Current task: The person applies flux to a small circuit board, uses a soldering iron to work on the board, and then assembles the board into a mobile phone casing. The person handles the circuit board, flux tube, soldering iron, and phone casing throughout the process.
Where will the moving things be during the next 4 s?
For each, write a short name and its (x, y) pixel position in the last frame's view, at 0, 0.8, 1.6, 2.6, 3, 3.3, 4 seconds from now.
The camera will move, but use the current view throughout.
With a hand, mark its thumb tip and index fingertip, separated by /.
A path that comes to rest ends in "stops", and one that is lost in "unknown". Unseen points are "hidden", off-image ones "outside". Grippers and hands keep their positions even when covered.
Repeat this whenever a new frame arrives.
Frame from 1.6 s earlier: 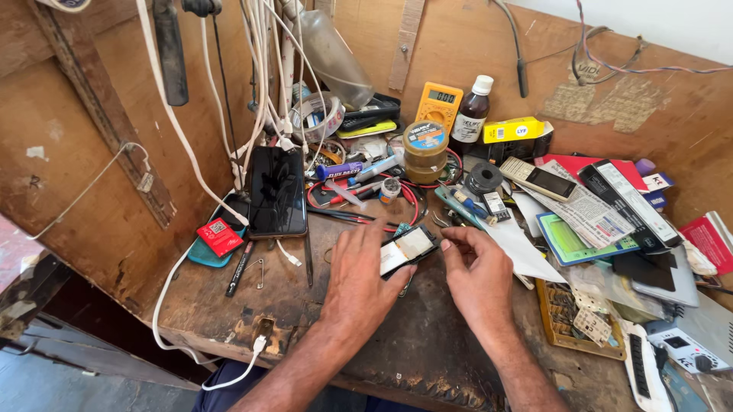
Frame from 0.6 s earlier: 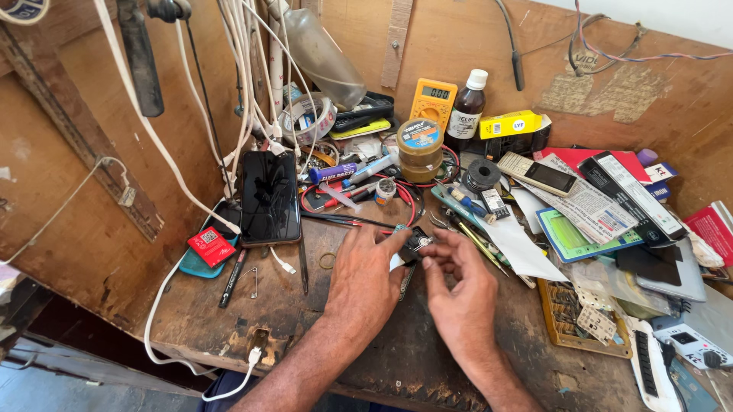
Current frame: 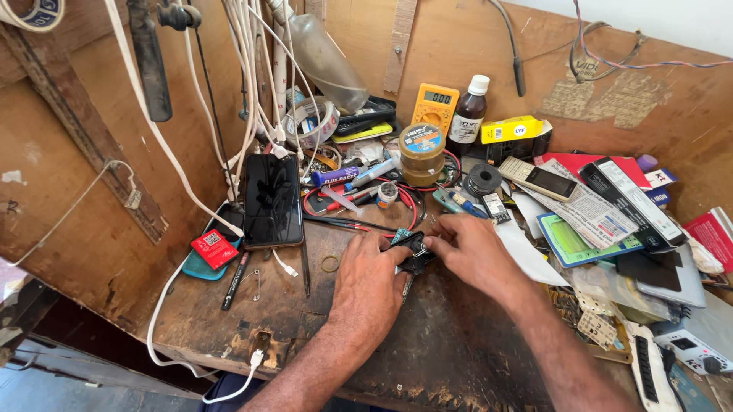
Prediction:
right hand: (428, 244)/(436, 238) (424, 245)/(427, 240) (419, 241)/(420, 232) (422, 242)/(421, 235) stops

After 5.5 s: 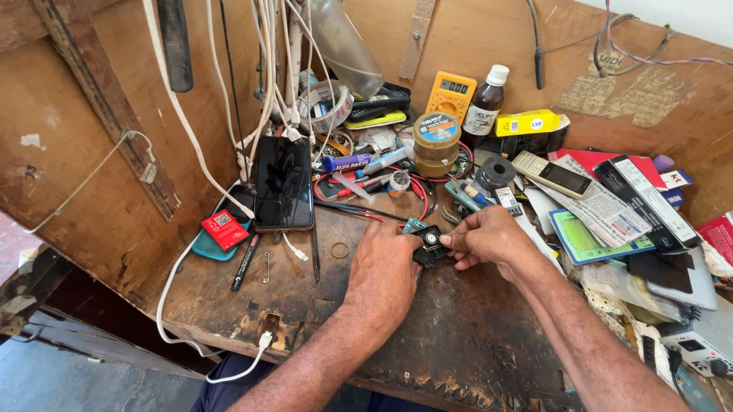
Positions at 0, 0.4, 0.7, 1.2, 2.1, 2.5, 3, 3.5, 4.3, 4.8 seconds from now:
black phone casing with circuit board and white panel: (427, 246) (426, 246) (427, 244) (426, 245) (423, 245) (422, 245) (412, 238) (406, 253) (404, 245) (401, 240)
left hand: (415, 271)/(420, 245) (416, 270)/(421, 244) (416, 270)/(421, 240) (413, 266)/(408, 223) (414, 269)/(408, 226) (414, 268)/(405, 213) (412, 263)/(391, 203) (409, 235)/(408, 235) (406, 222)/(398, 225) (401, 217)/(394, 221)
right hand: (442, 237)/(451, 242) (442, 237)/(450, 243) (442, 236)/(447, 242) (430, 270)/(437, 238) (443, 242)/(450, 236) (434, 233)/(439, 236) (417, 215)/(425, 223) (411, 220)/(417, 223) (414, 222)/(416, 222) (420, 213)/(416, 219)

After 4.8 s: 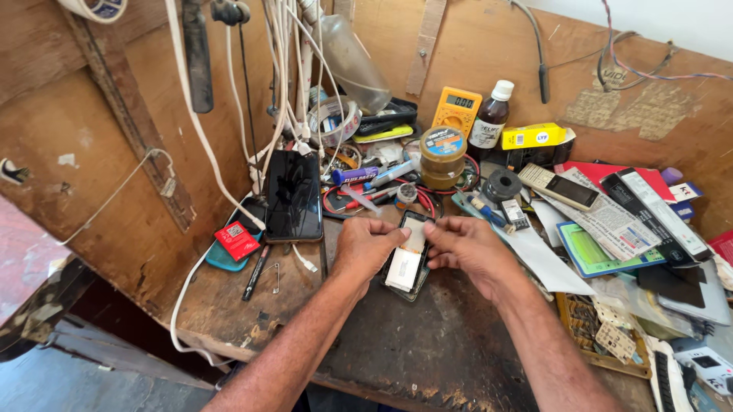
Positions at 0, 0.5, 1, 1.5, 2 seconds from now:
right hand: (428, 227)/(424, 233) (416, 228)/(419, 235) (414, 234)/(420, 243) (413, 231)/(422, 244) (431, 237)/(436, 231)

